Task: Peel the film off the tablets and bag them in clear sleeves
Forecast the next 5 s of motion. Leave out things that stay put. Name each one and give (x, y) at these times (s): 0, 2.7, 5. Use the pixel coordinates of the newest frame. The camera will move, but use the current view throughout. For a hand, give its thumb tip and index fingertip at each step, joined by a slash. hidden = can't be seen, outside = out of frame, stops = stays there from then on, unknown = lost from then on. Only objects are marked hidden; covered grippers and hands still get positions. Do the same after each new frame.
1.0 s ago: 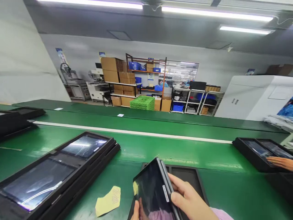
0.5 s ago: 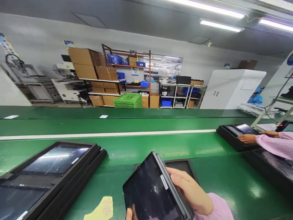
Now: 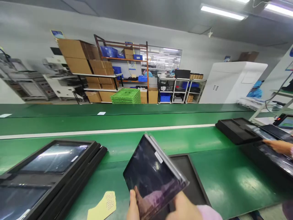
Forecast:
gray tablet with black screen: (152, 177) (184, 180) hidden
right hand: (165, 212)/(158, 180) (198, 195)/(204, 193) (172, 177)/(171, 175)

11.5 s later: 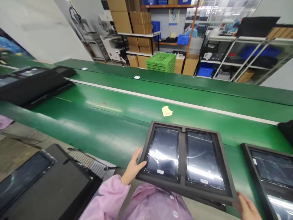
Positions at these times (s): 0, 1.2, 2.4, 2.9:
left hand: (144, 161)/(144, 150) (134, 141)/(133, 145) (155, 146)/(156, 145) (157, 146)/(160, 149)
right hand: (241, 194)/(238, 191) (190, 169)/(188, 166) (173, 162)/(172, 157) (179, 170)/(182, 167)

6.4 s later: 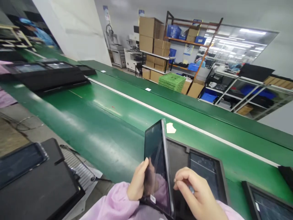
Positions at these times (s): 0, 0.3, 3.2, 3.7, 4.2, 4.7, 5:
gray tablet with black screen: (205, 174) (205, 174) (197, 180) (188, 178) (179, 176) (173, 171) (173, 167)
right hand: (181, 179)/(179, 187) (176, 186)/(171, 190) (206, 184)/(215, 189) (199, 186)/(202, 195) (196, 165)/(196, 147) (209, 181)/(197, 157) (211, 199)/(195, 190)

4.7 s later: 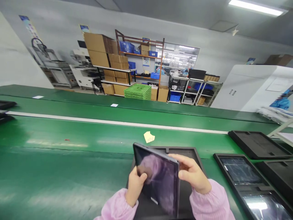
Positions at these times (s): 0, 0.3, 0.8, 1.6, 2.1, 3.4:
gray tablet with black screen: (157, 182) (156, 176) (160, 175) (166, 194) (162, 193) (162, 186)
clear plastic sleeve: hidden hidden hidden hidden (161, 210) (156, 158)
left hand: (147, 171)/(143, 174) (144, 178)/(138, 180) (147, 181)/(145, 178) (154, 202)/(155, 187) (149, 197)/(150, 190) (149, 171)/(153, 167)
right hand: (179, 173)/(168, 156) (185, 189)/(174, 189) (186, 162)/(181, 155) (180, 158)/(179, 160) unknown

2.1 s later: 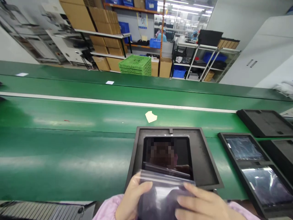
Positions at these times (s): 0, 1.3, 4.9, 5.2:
gray tablet with black screen: (167, 177) (166, 173) (161, 160) (157, 156)
clear plastic sleeve: (166, 194) (158, 144) (161, 160) (157, 156)
left hand: (153, 183)/(153, 174) (151, 157)/(156, 152) (156, 150)/(162, 155) (147, 151)/(150, 152)

